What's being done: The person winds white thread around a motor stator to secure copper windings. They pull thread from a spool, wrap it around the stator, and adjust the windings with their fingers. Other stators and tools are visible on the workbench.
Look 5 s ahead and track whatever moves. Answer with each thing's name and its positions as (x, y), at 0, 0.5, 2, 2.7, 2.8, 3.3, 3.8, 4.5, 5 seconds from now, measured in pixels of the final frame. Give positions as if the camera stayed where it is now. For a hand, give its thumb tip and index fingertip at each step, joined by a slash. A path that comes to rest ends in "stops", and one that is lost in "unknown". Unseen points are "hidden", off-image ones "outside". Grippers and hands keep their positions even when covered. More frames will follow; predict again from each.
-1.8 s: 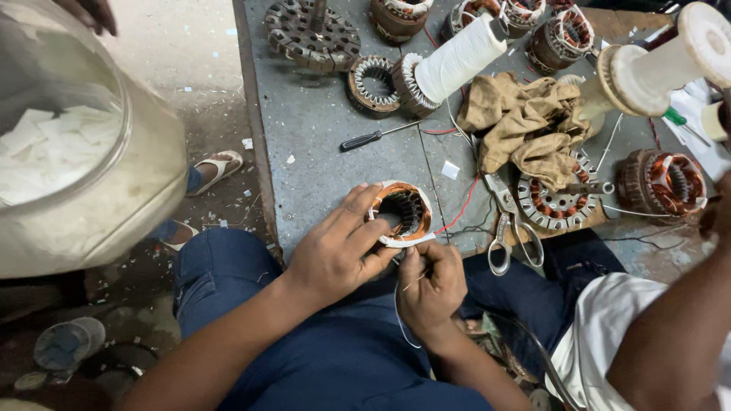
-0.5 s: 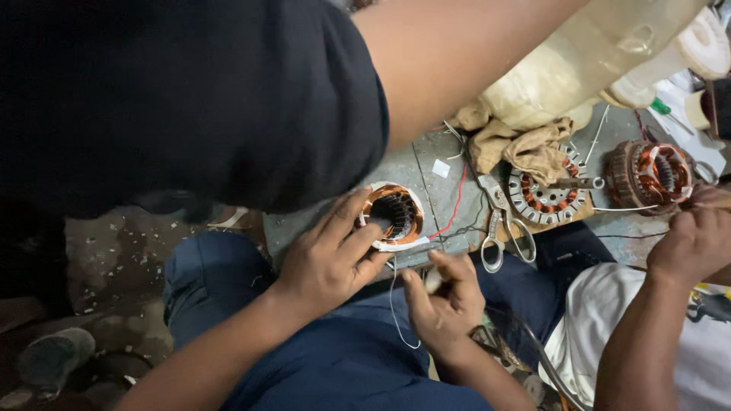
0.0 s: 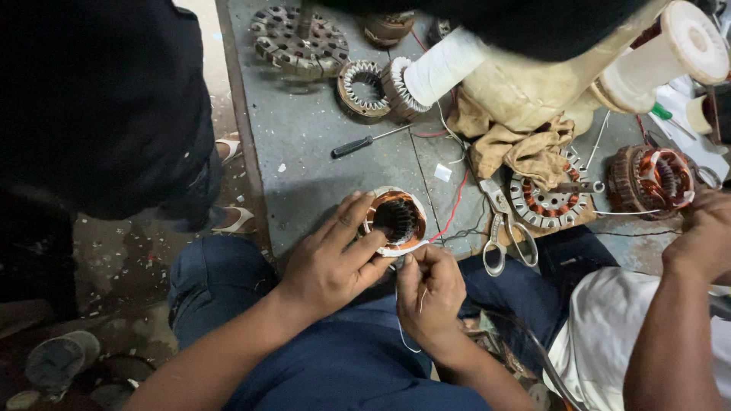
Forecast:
length of white lacing thread: (402, 331) (395, 323) (409, 274) (382, 304) (383, 302) (420, 270) (413, 279) (410, 280) (416, 274)
left hand: (389, 257)/(380, 231) (390, 263)/(379, 238) (385, 271)/(376, 259) (381, 262)/(377, 248) (383, 262)/(375, 245) (387, 260)/(373, 238) stops
right hand: (410, 257)/(418, 255) (516, 309)/(550, 264) (437, 278)/(422, 251) (410, 259)/(392, 231) (410, 248)/(392, 222) (395, 225)/(390, 216) (393, 220)/(390, 214) (401, 221)/(394, 217) (393, 227)/(388, 227)

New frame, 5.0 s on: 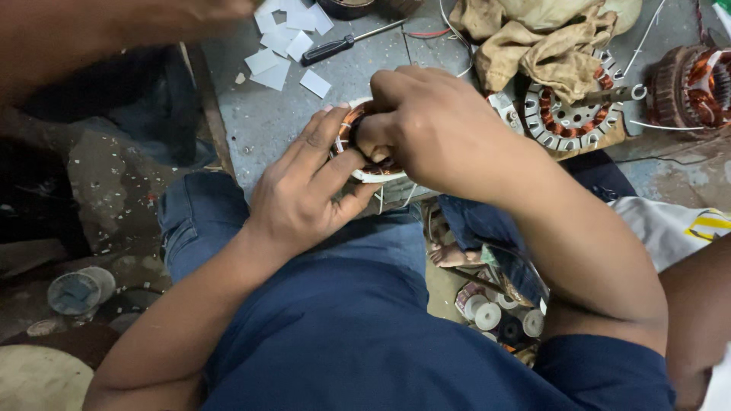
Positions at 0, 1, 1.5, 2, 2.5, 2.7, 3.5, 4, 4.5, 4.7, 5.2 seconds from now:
copper-wound stator with red and black leads: (372, 142) (373, 143) (376, 154) (380, 161) (378, 155) (377, 155) (373, 159) (372, 163) (369, 158) (362, 145) (366, 133)
length of white lacing thread: (407, 200) (407, 198) (402, 207) (396, 210) (396, 211) (397, 209) (396, 207) (384, 204) (371, 200) (366, 199) (402, 153)
left hand: (374, 179)/(356, 153) (375, 180)/(353, 157) (378, 187)/(355, 170) (369, 207)/(356, 195) (367, 205)/(355, 193) (366, 204)/(357, 192) (362, 202)/(352, 190) (361, 200)/(346, 186) (356, 191)/(349, 168) (362, 185)/(346, 151) (361, 182)/(367, 154)
right hand: (381, 145)/(376, 145) (383, 149)/(378, 139) (400, 137)/(393, 127) (432, 196)/(427, 183) (424, 217)/(416, 194) (429, 200)/(419, 185) (425, 195)/(414, 181) (407, 194)/(391, 175) (402, 191)/(382, 165) (417, 199)/(395, 172) (402, 198)/(392, 186)

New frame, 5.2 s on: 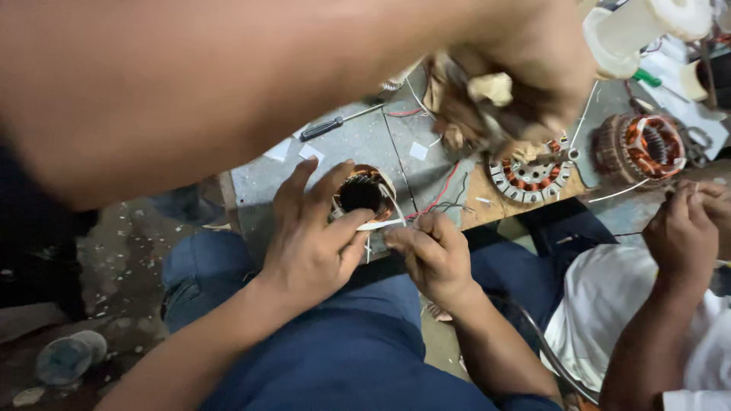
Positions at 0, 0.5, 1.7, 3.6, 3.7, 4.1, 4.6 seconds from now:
copper-wound stator with red and black leads: (364, 198) (363, 207) (374, 219) (366, 202) (362, 205) (341, 193) (388, 231)
length of white lacing thread: (395, 210) (383, 298) (410, 293) (387, 288) (374, 295) (357, 290) (393, 315)
left hand: (361, 239)/(366, 215) (361, 247)/(371, 230) (364, 256)/(374, 237) (365, 237)/(361, 224) (363, 241)/(358, 230) (348, 232)/(339, 205) (380, 266)/(363, 251)
right hand: (397, 249)/(388, 240) (451, 320)/(449, 318) (423, 314)/(411, 308) (492, 272)/(488, 274) (558, 244)/(558, 246) (638, 210)/(647, 210) (449, 290)/(452, 280)

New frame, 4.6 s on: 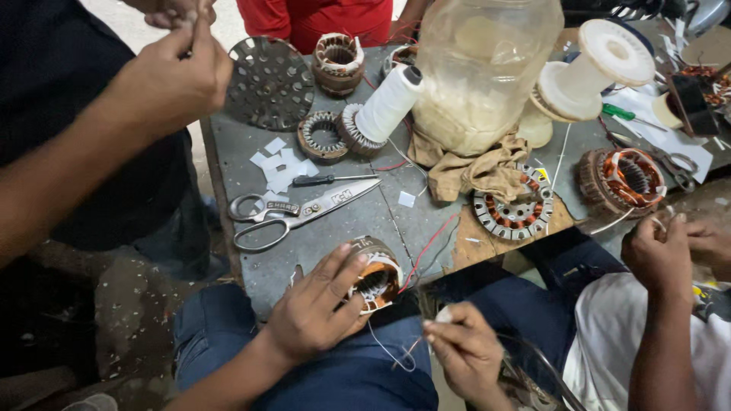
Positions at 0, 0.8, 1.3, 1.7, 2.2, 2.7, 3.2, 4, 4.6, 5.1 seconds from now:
copper-wound stator with red and black leads: (370, 274) (364, 268) (361, 265) (361, 264) (362, 261) (354, 254) stops
length of white lacing thread: (391, 356) (395, 300) (393, 301) (391, 292) (395, 280) (399, 268) (384, 298) (406, 336) (372, 294) (379, 305)
left hand: (366, 307)/(347, 294) (357, 296)/(345, 295) (355, 294)/(342, 293) (356, 293)/(342, 292) (356, 292)/(344, 287) (362, 284)/(338, 268) (362, 280)/(336, 266) (361, 278)/(334, 266) (358, 288)/(335, 267) (353, 290)/(330, 270)
right hand: (443, 327)/(444, 317) (422, 293)/(417, 286) (413, 292)/(408, 282) (411, 293)/(402, 280) (378, 305)/(357, 279) (377, 310)/(386, 290) (431, 360)/(436, 355) (421, 326)/(423, 313) (429, 331)/(419, 343) (448, 325)/(436, 343)

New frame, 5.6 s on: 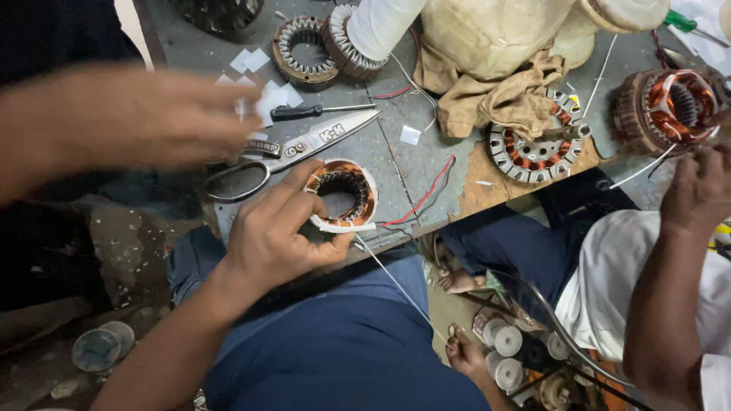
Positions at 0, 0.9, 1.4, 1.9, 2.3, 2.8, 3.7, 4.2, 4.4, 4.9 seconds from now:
copper-wound stator with red and black leads: (342, 195) (337, 191) (338, 197) (365, 230) (363, 226) (363, 224) (362, 218) (349, 191) (348, 193) (349, 203)
length of white lacing thread: (400, 289) (382, 275) (407, 254) (412, 253) (406, 265) (402, 262) (403, 223) (403, 203) (393, 213) (406, 274)
left hand: (345, 228)/(315, 209) (378, 247)/(376, 217) (344, 229)/(326, 208) (351, 256)/(345, 249) (361, 264)/(350, 262) (359, 267)/(346, 264) (351, 256)/(342, 243) (343, 237)/(333, 212) (338, 242)/(346, 216) (337, 244)/(336, 239)
right hand: (453, 306)/(444, 300) (409, 271)/(406, 262) (466, 241)/(467, 230) (442, 241)/(440, 236) (426, 247)/(409, 234) (413, 242)/(402, 234) (397, 256)/(372, 231) (386, 234)/(384, 227) (379, 257)/(384, 245) (454, 272)/(450, 273)

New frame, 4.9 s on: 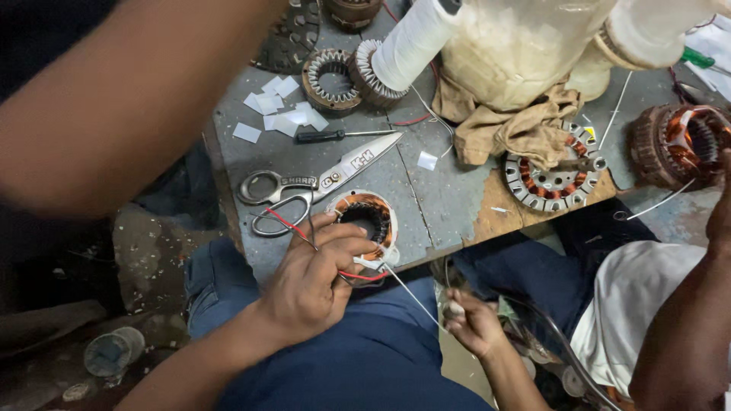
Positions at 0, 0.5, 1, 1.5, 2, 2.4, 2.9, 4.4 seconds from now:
length of white lacing thread: (413, 297) (395, 243) (392, 213) (406, 280) (394, 264) (379, 267) (389, 284) (414, 267)
left hand: (349, 268)/(350, 264) (347, 268)/(355, 271) (347, 269)/(345, 279) (346, 273)/(344, 278) (346, 276)/(349, 276) (333, 244)/(343, 234) (363, 263)/(322, 244) (354, 287)/(347, 283)
right hand: (462, 298)/(458, 298) (452, 273)/(457, 264) (384, 256)/(382, 238) (409, 297)/(411, 293) (462, 296)/(455, 308) (438, 294)/(426, 305) (464, 293)/(452, 308) (433, 263)/(432, 257)

